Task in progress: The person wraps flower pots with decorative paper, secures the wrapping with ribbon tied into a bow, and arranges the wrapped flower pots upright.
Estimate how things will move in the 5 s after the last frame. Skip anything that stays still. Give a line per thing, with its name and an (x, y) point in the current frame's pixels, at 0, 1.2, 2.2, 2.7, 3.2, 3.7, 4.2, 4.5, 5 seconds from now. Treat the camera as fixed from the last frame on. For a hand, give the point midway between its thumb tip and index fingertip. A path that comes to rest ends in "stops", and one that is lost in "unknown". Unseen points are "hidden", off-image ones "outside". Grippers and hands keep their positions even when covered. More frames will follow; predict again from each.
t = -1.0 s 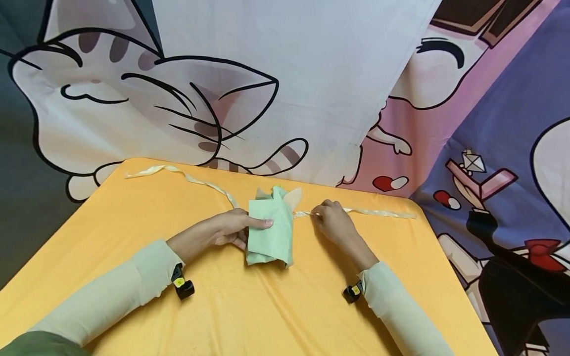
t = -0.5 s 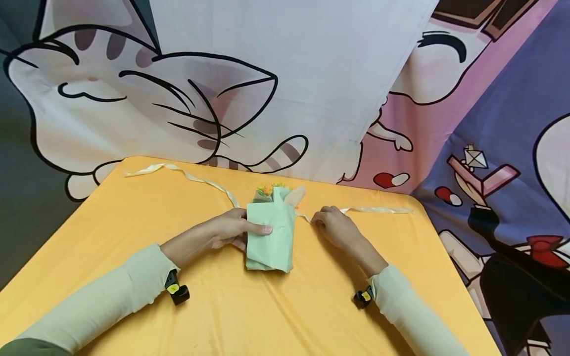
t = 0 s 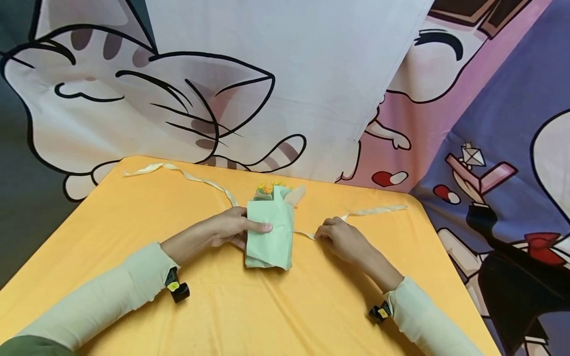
cream satin ribbon: (303, 233) (329, 228) (239, 218) (239, 218) (239, 218) (240, 218) (241, 218) (241, 218) (326, 230)
left hand: (268, 227) (269, 225) (172, 175) (154, 173) (143, 171) (191, 159) (237, 173) (262, 183) (293, 194)
right hand: (320, 238) (267, 232) stops

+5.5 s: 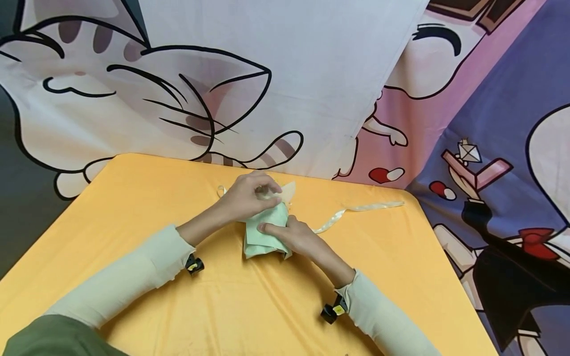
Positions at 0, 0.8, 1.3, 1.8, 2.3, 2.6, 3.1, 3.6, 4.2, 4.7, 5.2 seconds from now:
cream satin ribbon: (322, 228) (322, 228) (322, 228) (322, 228) (322, 228) (322, 228) (281, 199) (264, 191) (288, 202) (281, 203) (284, 209)
left hand: (279, 198) (285, 199) (277, 200) (258, 216) (268, 221) (271, 220) (270, 219) stops
right hand: (264, 232) (262, 225) (261, 223) (262, 226) (261, 223) (263, 222) (284, 203) (263, 193) (293, 204) (311, 220) (321, 243)

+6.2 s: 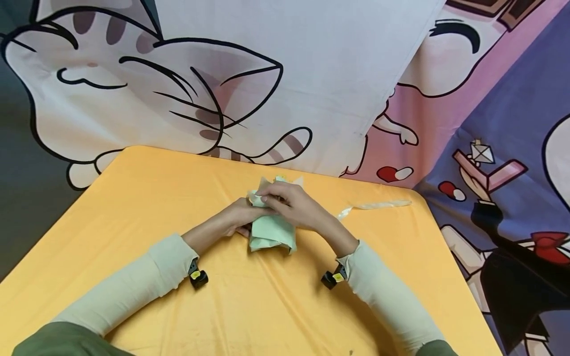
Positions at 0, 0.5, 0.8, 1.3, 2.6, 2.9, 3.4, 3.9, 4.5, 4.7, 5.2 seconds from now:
cream satin ribbon: (257, 199) (279, 207) (279, 204) (281, 203) (281, 210) (280, 201) stops
left hand: (273, 213) (269, 215) (270, 216) (268, 217) (267, 218) (265, 210) (261, 201) (267, 215) stops
right hand: (260, 199) (287, 210) (289, 208) (297, 210) (308, 212) (305, 211) (318, 235) (346, 234) (374, 228) (380, 221) (374, 226)

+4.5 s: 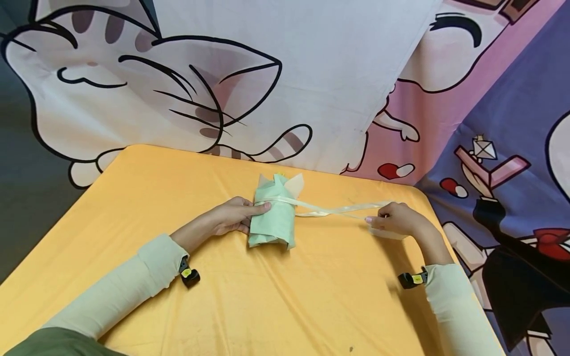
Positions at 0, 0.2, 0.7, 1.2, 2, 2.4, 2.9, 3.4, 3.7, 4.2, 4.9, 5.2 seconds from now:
right hand: (375, 225) (381, 218) (375, 223) (282, 217) (279, 218) (339, 201) (373, 211) (330, 180) (293, 175) (280, 188) (274, 224) (271, 221)

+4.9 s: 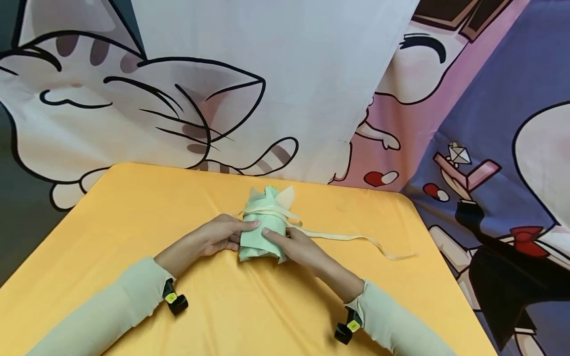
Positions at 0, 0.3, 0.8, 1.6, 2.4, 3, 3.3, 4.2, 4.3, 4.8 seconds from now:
left hand: (257, 231) (257, 231) (255, 232) (238, 211) (193, 228) (194, 232) (219, 222) (256, 238) stops
right hand: (264, 235) (261, 232) (259, 233) (259, 233) (260, 236) (260, 237) (260, 236) (271, 241) (279, 238) (288, 221)

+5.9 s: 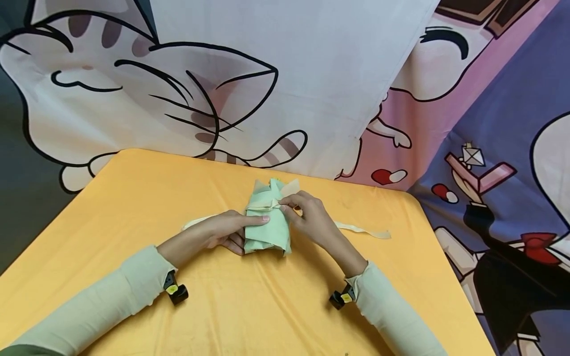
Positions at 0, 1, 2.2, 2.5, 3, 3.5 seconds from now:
right hand: (279, 208) (284, 205) (289, 202) (289, 202) (291, 216) (293, 225)

